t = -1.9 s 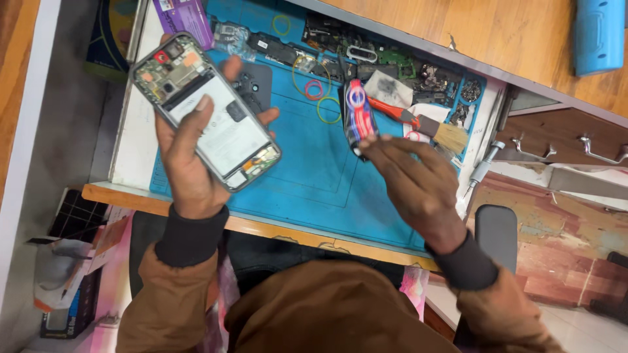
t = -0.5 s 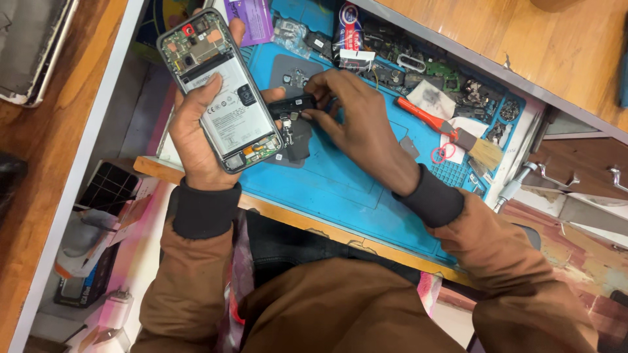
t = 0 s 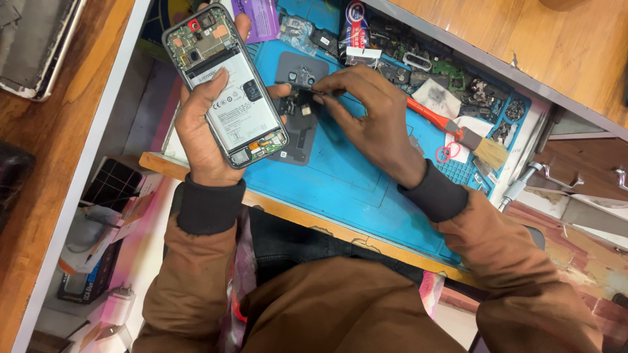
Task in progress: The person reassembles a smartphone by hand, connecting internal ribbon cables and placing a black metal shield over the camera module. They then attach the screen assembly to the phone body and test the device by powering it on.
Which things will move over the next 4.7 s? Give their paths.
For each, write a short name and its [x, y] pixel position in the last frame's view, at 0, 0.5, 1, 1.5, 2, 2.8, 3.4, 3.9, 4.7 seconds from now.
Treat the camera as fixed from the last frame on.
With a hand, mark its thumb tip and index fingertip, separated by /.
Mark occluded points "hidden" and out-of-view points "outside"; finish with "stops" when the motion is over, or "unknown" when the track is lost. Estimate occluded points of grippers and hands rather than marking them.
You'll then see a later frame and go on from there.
opened OPPO smartphone: [223, 86] [224, 86] [225, 88] [228, 89] [350, 151] [398, 180] [407, 189] [406, 192] [399, 197]
black motherboard shield with flap: [300, 101] [305, 81] [310, 89] [335, 61] [436, 122] [439, 167] [417, 173] [420, 175] [414, 180]
left hand: [219, 77]/[220, 25] [216, 79]/[223, 22] [218, 78]/[221, 27] [224, 77]/[221, 26] [359, 151]/[337, 77] [410, 178]/[398, 129] [403, 162]/[412, 146] [404, 162]/[411, 151] [399, 168]/[401, 157]
right hand: [321, 100]/[321, 85] [333, 86]/[335, 78] [335, 107]/[328, 101] [353, 64]/[362, 54] [460, 121]/[460, 103] [462, 159]/[462, 146] [440, 170]/[450, 154] [437, 165]/[442, 143] [436, 165]/[426, 160]

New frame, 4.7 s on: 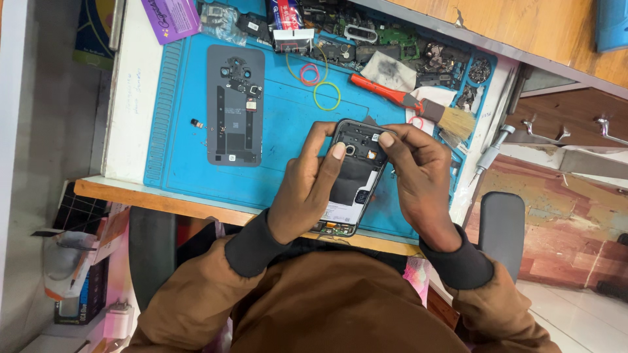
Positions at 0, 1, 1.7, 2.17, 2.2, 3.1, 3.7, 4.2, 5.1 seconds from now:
opened OPPO smartphone: [349, 178] [343, 174] [336, 170] [318, 167] [311, 163] [101, 126] [107, 124] [197, 127] [311, 151]
black motherboard shield with flap: [357, 158] [348, 150] [343, 141] [414, 117] [408, 117] [333, 140] stops
tiny camera module with connector: [196, 123] [196, 123] [196, 123] [196, 123] [196, 123] [208, 123] [218, 124] [336, 167] [361, 140]
left hand: [339, 147]/[344, 134] [329, 137]/[337, 126] [315, 133]/[335, 121] [287, 123]/[314, 109] [281, 121]/[308, 108] outside/[51, 92] outside/[29, 77] [90, 104]/[152, 75] [259, 114]/[323, 98]
right hand: [384, 136]/[375, 132] [378, 143]/[369, 127] [348, 178]/[350, 154] [433, 115]/[439, 105] [429, 112]/[436, 100] [198, 129]/[184, 105] [211, 125]/[210, 113] [333, 169]/[334, 159] [368, 148]/[364, 131]

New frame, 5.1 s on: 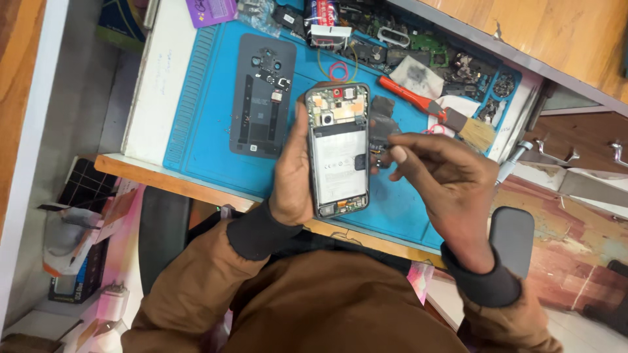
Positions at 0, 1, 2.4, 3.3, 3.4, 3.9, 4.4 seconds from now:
opened OPPO smartphone: [339, 150] [336, 160] [348, 168] [348, 168] [348, 168] [349, 171] [347, 173]
tiny camera module with connector: [389, 145] [348, 105] hidden hidden hidden hidden hidden
left hand: [293, 108]/[357, 99] [308, 120]/[356, 88] [322, 126]/[357, 85] [320, 132]/[355, 84] [324, 129]/[357, 86] [317, 122]/[356, 82] [318, 120]/[358, 84]
right hand: [398, 153]/[396, 136] [358, 113]/[361, 98] [362, 123]/[356, 112] [362, 126]/[356, 111] [362, 125]/[355, 112] [364, 130]/[353, 112] [367, 123]/[357, 111]

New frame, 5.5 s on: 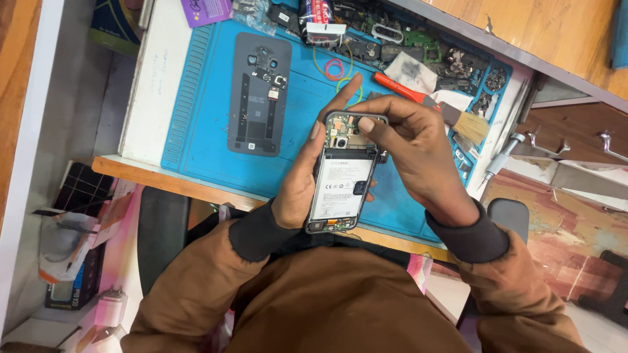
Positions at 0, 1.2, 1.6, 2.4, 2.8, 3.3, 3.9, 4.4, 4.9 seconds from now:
opened OPPO smartphone: [343, 173] [338, 170] [344, 171] [345, 175] [314, 150] [293, 138] [320, 178] [332, 196] [335, 201]
left hand: [311, 119]/[352, 86] [291, 125]/[340, 83] [308, 137]/[350, 99] [311, 143]/[352, 108] [252, 111]/[298, 67] [222, 118]/[265, 56] [305, 204]/[317, 139] [329, 230]/[326, 76] [336, 239]/[340, 85]
right hand: [363, 123]/[352, 111] [364, 148]/[354, 100] [366, 152]/[362, 105] [366, 156]/[366, 109] [370, 147]/[362, 101] [350, 174]/[340, 170] [365, 202]/[337, 145] [349, 227]/[341, 141] [349, 230]/[337, 146]

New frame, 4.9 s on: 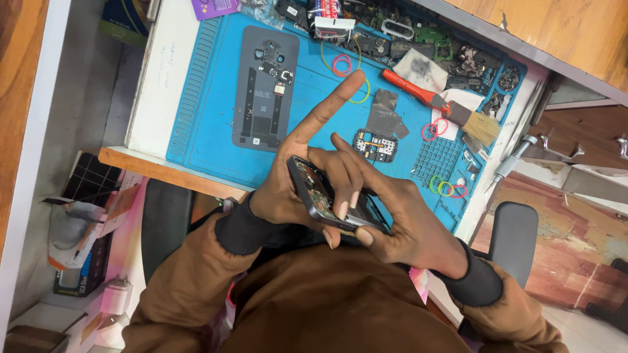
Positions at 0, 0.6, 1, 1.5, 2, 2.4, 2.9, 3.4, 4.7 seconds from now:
opened OPPO smartphone: [339, 199] [337, 167] [338, 163] [342, 173] [361, 154] [360, 157] stops
left hand: [338, 238]/[347, 79] [347, 180]/[329, 64] [344, 172]/[325, 70] [351, 158]/[330, 68] [377, 121]/[345, 68] [370, 124]/[337, 89] [368, 125]/[337, 84] stops
right hand: [352, 229]/[343, 143] [364, 185]/[329, 147] [367, 178]/[327, 150] [365, 174]/[329, 142] [390, 138]/[341, 159] [385, 138]/[339, 163] [382, 138]/[340, 158] stops

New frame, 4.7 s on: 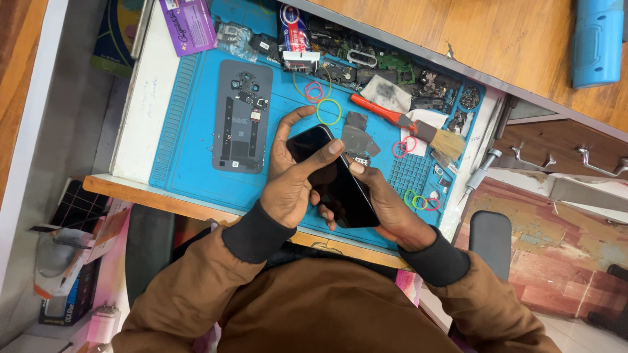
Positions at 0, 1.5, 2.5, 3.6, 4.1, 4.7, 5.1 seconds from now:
opened OPPO smartphone: [334, 176] [345, 137] [323, 153] [310, 161] [350, 123] [347, 112] [327, 124]
left hand: [337, 147]/[312, 108] [258, 111]/[280, 135] [313, 127]/[270, 87] [307, 138]/[285, 113] [283, 119]/[292, 110] [356, 176]/[348, 121] [331, 152]/[334, 134]
right hand: [354, 158]/[320, 175] [365, 158]/[344, 151] [345, 174]/[332, 171] [340, 192]/[323, 167] [373, 163]/[353, 138] [374, 165]/[373, 127] [334, 180]/[333, 147]

